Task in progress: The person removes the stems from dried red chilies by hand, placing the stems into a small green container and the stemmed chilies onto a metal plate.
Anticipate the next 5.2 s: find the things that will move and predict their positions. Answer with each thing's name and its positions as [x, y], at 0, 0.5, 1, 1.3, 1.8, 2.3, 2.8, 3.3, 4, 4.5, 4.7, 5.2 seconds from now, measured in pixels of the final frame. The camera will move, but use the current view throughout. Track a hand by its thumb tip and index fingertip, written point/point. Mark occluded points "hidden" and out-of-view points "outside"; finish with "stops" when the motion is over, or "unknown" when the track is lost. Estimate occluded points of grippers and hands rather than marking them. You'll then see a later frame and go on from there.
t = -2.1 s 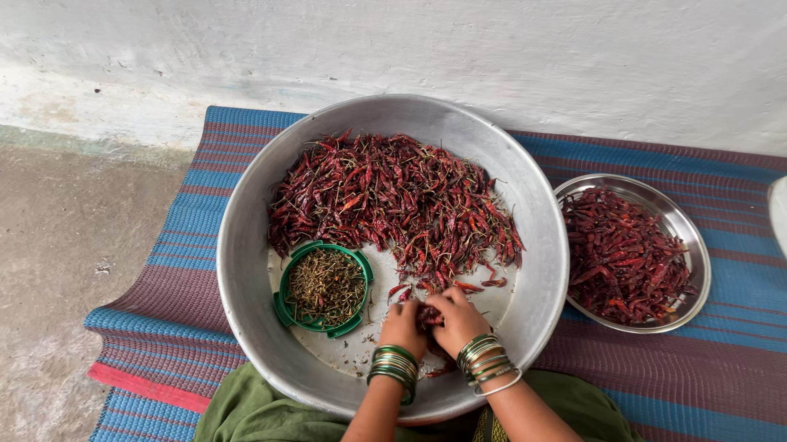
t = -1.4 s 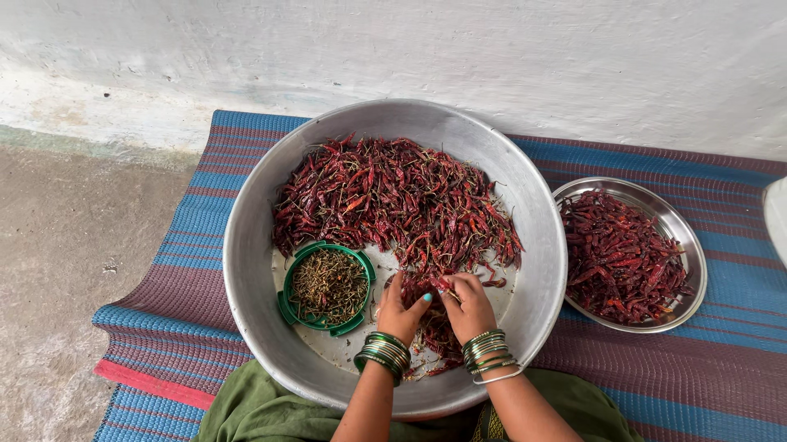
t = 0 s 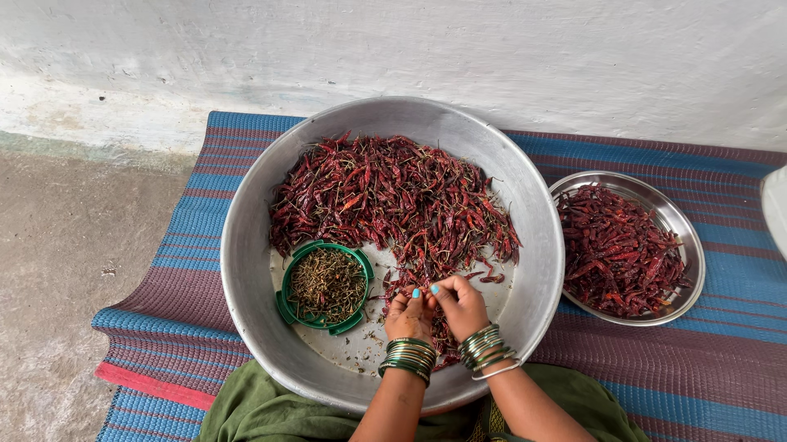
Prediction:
left hand: [415, 291]/[413, 289] [388, 297]/[388, 294] [420, 303]/[422, 308] [421, 304]/[423, 301] [421, 304]/[423, 306] [412, 305]/[415, 305] [408, 301]/[408, 306] [412, 304]/[414, 308] [413, 305]/[412, 308] [406, 310]/[407, 308] [415, 309]/[416, 303] [419, 303]/[421, 304]
right hand: [435, 289]/[435, 292] [443, 301]/[441, 292] [437, 301]/[430, 293] [433, 302]/[426, 294] [433, 296]/[426, 295] [462, 280]/[457, 285] [434, 307]/[433, 298] [430, 307]/[424, 294] [426, 306]/[432, 304] [478, 275]/[478, 279] [465, 278]/[465, 281] [431, 300]/[428, 300]

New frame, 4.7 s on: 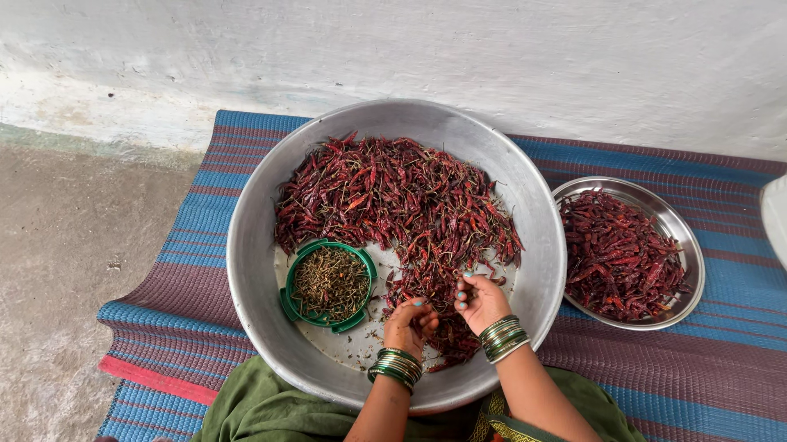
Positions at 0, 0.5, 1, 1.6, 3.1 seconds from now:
small bunch of chili stems: [417, 324] [416, 323] [416, 321] [306, 302] hidden
left hand: [418, 305]/[419, 300] [421, 300]/[424, 302] [408, 299]/[414, 304] [285, 294]/[294, 293] [406, 307]/[405, 316]
right hand: [469, 276]/[468, 280] [434, 297]/[431, 297] [450, 283]/[445, 285] [396, 244]/[378, 236] [417, 308]/[410, 300]

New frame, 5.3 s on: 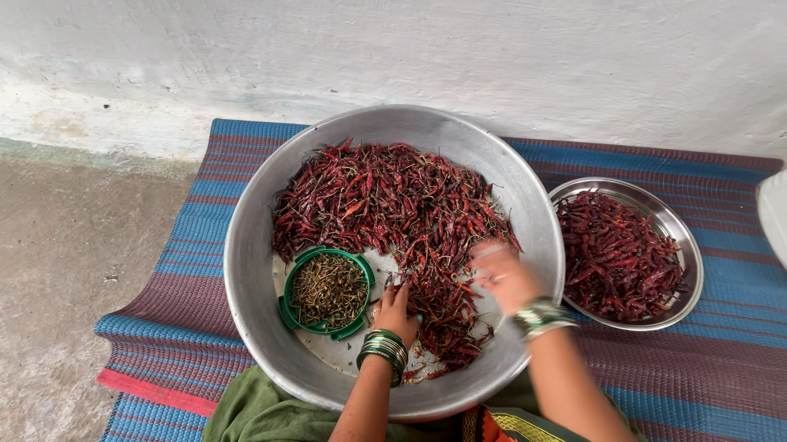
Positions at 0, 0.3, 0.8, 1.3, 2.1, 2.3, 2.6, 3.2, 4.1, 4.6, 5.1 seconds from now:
bunch of dried red chilies: [448, 319] [434, 327] [444, 392] stops
small handful of dried red chilies: hidden hidden hidden hidden hidden hidden hidden [466, 310] [463, 317] [456, 329] [451, 328]
left hand: [418, 315]/[403, 285] [418, 339]/[420, 309] [438, 311]/[433, 292] [435, 315]/[441, 316] [425, 313]/[423, 314] [419, 311]/[417, 318] [417, 312]/[416, 319] [427, 318]/[432, 314] [439, 322]/[437, 324] [440, 328]/[437, 331] [435, 320]/[438, 324]
right hand: [477, 277]/[471, 261] [448, 324]/[437, 301] [463, 291]/[451, 281] [458, 305]/[458, 280] [434, 326]/[437, 315] [430, 326]/[432, 314] [430, 322]/[429, 315] [472, 287]/[466, 287] [463, 295]/[456, 287] [442, 315]/[435, 313] [442, 308]/[435, 306]

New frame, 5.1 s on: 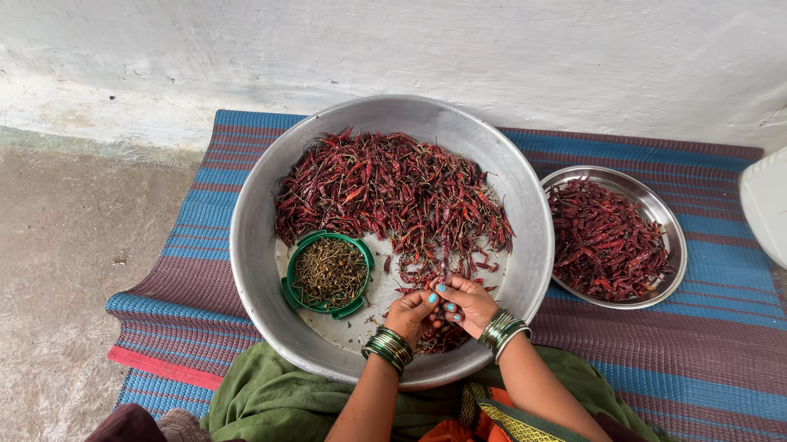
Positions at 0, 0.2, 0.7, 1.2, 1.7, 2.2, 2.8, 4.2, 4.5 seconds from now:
small handful of dried red chilies: [450, 306] [447, 290] [447, 271] [457, 239] [555, 241] hidden hidden hidden hidden
left hand: [435, 299]/[438, 303] [432, 298]/[436, 297] [432, 281]/[436, 281] [429, 246]/[434, 244] [347, 269]/[353, 264] [310, 263]/[304, 251] [423, 296]/[418, 290] [391, 288]/[394, 284] [402, 290]/[403, 287]
right hand: [442, 287]/[435, 286] [437, 296]/[432, 289] [436, 272]/[439, 269] [451, 235]/[445, 245] [560, 227]/[554, 223] [529, 240]/[518, 237] [430, 295]/[423, 282] [450, 285]/[444, 278] [438, 300]/[433, 290]

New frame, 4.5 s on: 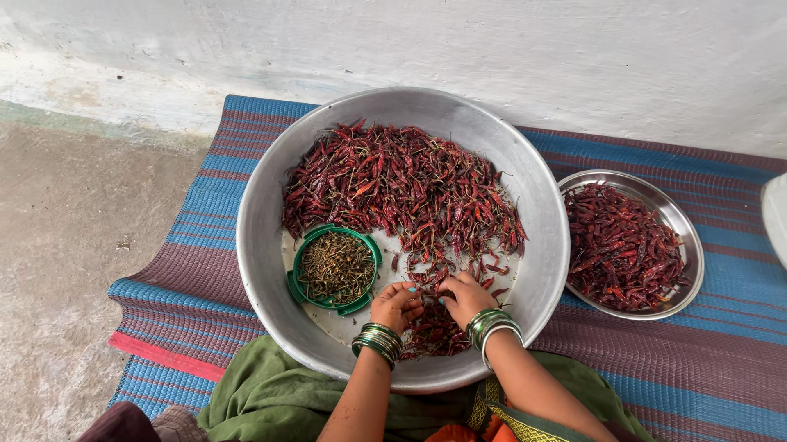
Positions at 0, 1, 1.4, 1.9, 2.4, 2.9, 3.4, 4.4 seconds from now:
left hand: [408, 289]/[409, 286] [425, 295]/[428, 298] [422, 291]/[429, 297] [432, 301]/[437, 302] [427, 297]/[424, 302] [418, 289]/[418, 294] [408, 282]/[413, 285] [429, 305]/[429, 303]
right hand: [445, 302]/[441, 291] [436, 301]/[435, 296] [443, 290]/[440, 290] [444, 293]/[437, 288] [437, 302]/[432, 292] [434, 301]/[434, 295] [439, 287]/[433, 287] [439, 297]/[434, 296]

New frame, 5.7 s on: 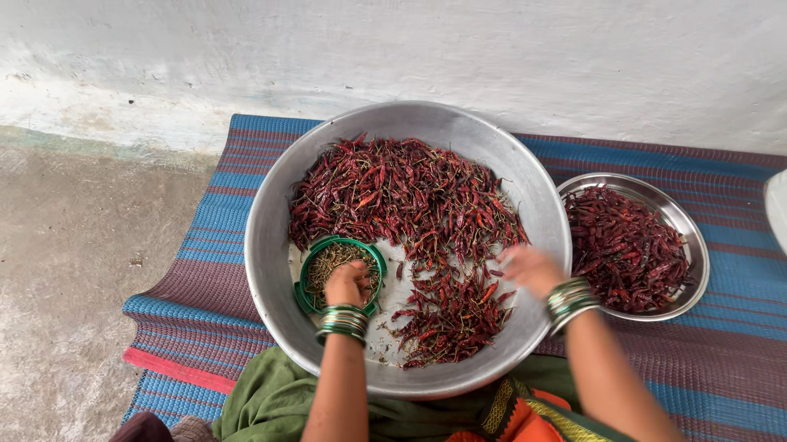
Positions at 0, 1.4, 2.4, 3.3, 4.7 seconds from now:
left hand: [353, 269]/[360, 264] [438, 300]/[435, 298] [426, 288]/[428, 292] [444, 303]/[446, 302] [436, 310]/[436, 305]
right hand: [514, 276]/[501, 262] [452, 306]/[450, 294] [453, 288]/[449, 287] [454, 289]/[454, 286] [447, 304]/[439, 298]

